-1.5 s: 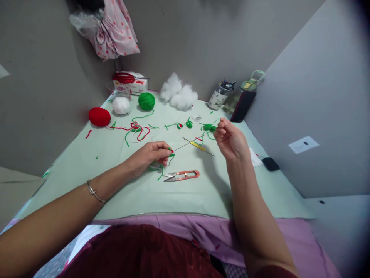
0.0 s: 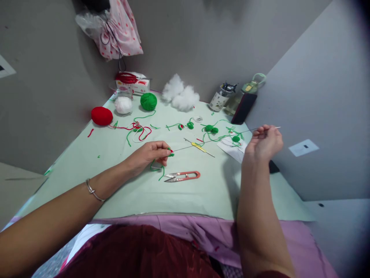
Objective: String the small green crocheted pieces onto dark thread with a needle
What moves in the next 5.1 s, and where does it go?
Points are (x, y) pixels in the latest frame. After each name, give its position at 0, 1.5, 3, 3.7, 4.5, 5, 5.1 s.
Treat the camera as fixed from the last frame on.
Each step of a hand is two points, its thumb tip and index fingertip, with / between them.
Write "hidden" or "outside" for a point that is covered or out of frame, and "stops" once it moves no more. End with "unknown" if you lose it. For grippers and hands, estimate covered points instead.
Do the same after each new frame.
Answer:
needle with dark thread: (275, 128) (174, 151) (235, 131) (187, 140) (179, 150) stops
right hand: (270, 128)/(271, 127) (173, 152)/(174, 159) (243, 133)/(244, 129) (193, 142)/(191, 141) (183, 152)/(182, 153) stops

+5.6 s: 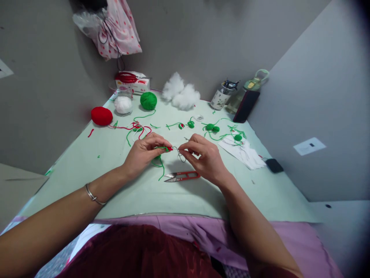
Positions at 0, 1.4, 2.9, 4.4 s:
left hand: (169, 150)/(172, 147) (170, 147)/(171, 141) (174, 152)/(168, 146) (169, 146)/(165, 142)
right hand: (183, 149)/(179, 153) (181, 149)/(176, 149) (173, 150)/(171, 152) (178, 149)/(174, 151)

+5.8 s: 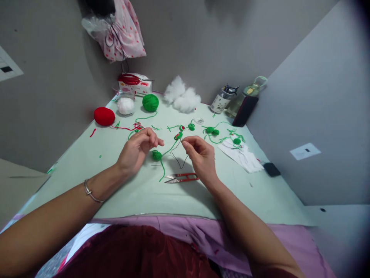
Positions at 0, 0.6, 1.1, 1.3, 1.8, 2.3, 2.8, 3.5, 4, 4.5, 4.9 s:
small red and green crocheted watermelon slice: (179, 137) (171, 143) (172, 147) (172, 148) (149, 122) (146, 120) (153, 126) (166, 141) (172, 143) (169, 147) (166, 146)
needle with dark thread: (181, 140) (173, 147) (166, 140) (163, 137) (154, 129) (143, 129) hidden hidden hidden hidden (240, 121)
left hand: (156, 138)/(157, 143) (171, 145)/(167, 149) (173, 149)/(168, 150) (173, 150)/(169, 152) (146, 124)/(143, 123) (144, 124)/(141, 122) (152, 127)/(148, 126) (166, 140)/(162, 140) (171, 143)/(167, 146) (173, 148)/(166, 150) (170, 148)/(161, 148)
right hand: (183, 142)/(182, 146) (175, 149)/(173, 151) (175, 144)/(174, 156) (175, 147)/(173, 149) (179, 148)/(176, 150) (171, 152)/(168, 154) (183, 146)/(180, 148) (208, 137)/(204, 138) (183, 143)/(180, 139) (175, 148)/(169, 150) (242, 123)/(237, 128)

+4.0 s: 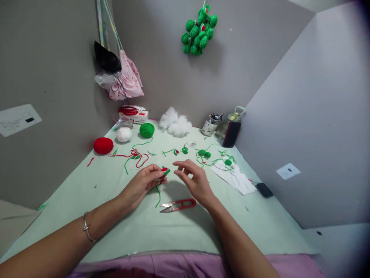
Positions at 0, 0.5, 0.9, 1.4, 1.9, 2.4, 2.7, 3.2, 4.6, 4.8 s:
small red and green crocheted watermelon slice: (166, 171) (163, 174) (160, 173) (162, 172) (163, 171) (163, 172) (164, 173) (166, 173) (171, 176) (170, 177)
needle with dark thread: hidden hidden (219, 154) (277, 145) (168, 177) (169, 177) (169, 177) (170, 176) hidden hidden
left hand: (165, 171)/(161, 174) (167, 176)/(161, 178) (164, 175)/(156, 176) (164, 174)/(157, 174) (164, 173)/(160, 171) (164, 173)/(159, 172) (165, 175)/(159, 174) (165, 175)/(163, 173) (165, 183)/(162, 180) (164, 180)/(164, 173)
right hand: (176, 170)/(173, 166) (169, 176)/(163, 178) (220, 156)/(219, 159) (268, 152)/(265, 153) (172, 179)/(168, 182) (173, 178)/(170, 184) (173, 178)/(170, 185) (175, 177)/(172, 183) (172, 177)/(171, 177) (171, 178)/(169, 179)

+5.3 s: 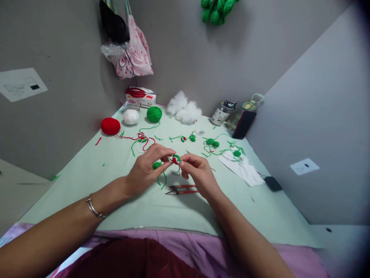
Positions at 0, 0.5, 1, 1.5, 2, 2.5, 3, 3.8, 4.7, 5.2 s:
left hand: (170, 163)/(176, 155) (170, 164)/(177, 160) (173, 159)/(172, 156) (173, 156)/(171, 156) (173, 160)/(174, 159) (175, 160)/(173, 160) (177, 165)/(174, 165) (171, 155)/(167, 154) (174, 161)/(169, 158) (173, 164)/(173, 165)
right hand: (177, 162)/(177, 164) (178, 163)/(177, 166) (181, 162)/(176, 164) (185, 161)/(179, 164) (186, 159)/(181, 161) (184, 160)/(181, 161) (182, 165)/(173, 167) (260, 140)/(262, 139) (181, 164)/(179, 170) (178, 163)/(176, 169)

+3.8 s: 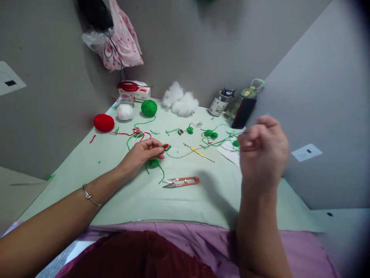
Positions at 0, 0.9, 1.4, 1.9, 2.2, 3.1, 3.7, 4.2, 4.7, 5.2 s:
small red and green crocheted watermelon slice: (166, 147) (168, 149) (169, 151) (173, 153) (172, 154) (167, 153) (172, 158) (172, 154) (161, 147) (164, 148)
needle with dark thread: hidden (172, 157) hidden hidden hidden hidden hidden hidden (234, 125) (221, 128)
left hand: (165, 148)/(161, 148) (168, 154)/(163, 151) (167, 157)/(168, 158) (170, 154)/(167, 153) (169, 153)/(166, 152) (168, 154)/(163, 149) (170, 156)/(168, 149) (173, 156)/(170, 158) (162, 147)/(159, 148) (167, 149)/(162, 148)
right hand: (256, 126)/(258, 124) (176, 156)/(174, 163) (173, 156)/(171, 162) (175, 154)/(174, 153) (172, 158)/(172, 154) (172, 159)/(168, 158) (174, 155)/(173, 158) (176, 153)/(174, 158) (241, 122)/(239, 128) (222, 131)/(222, 132)

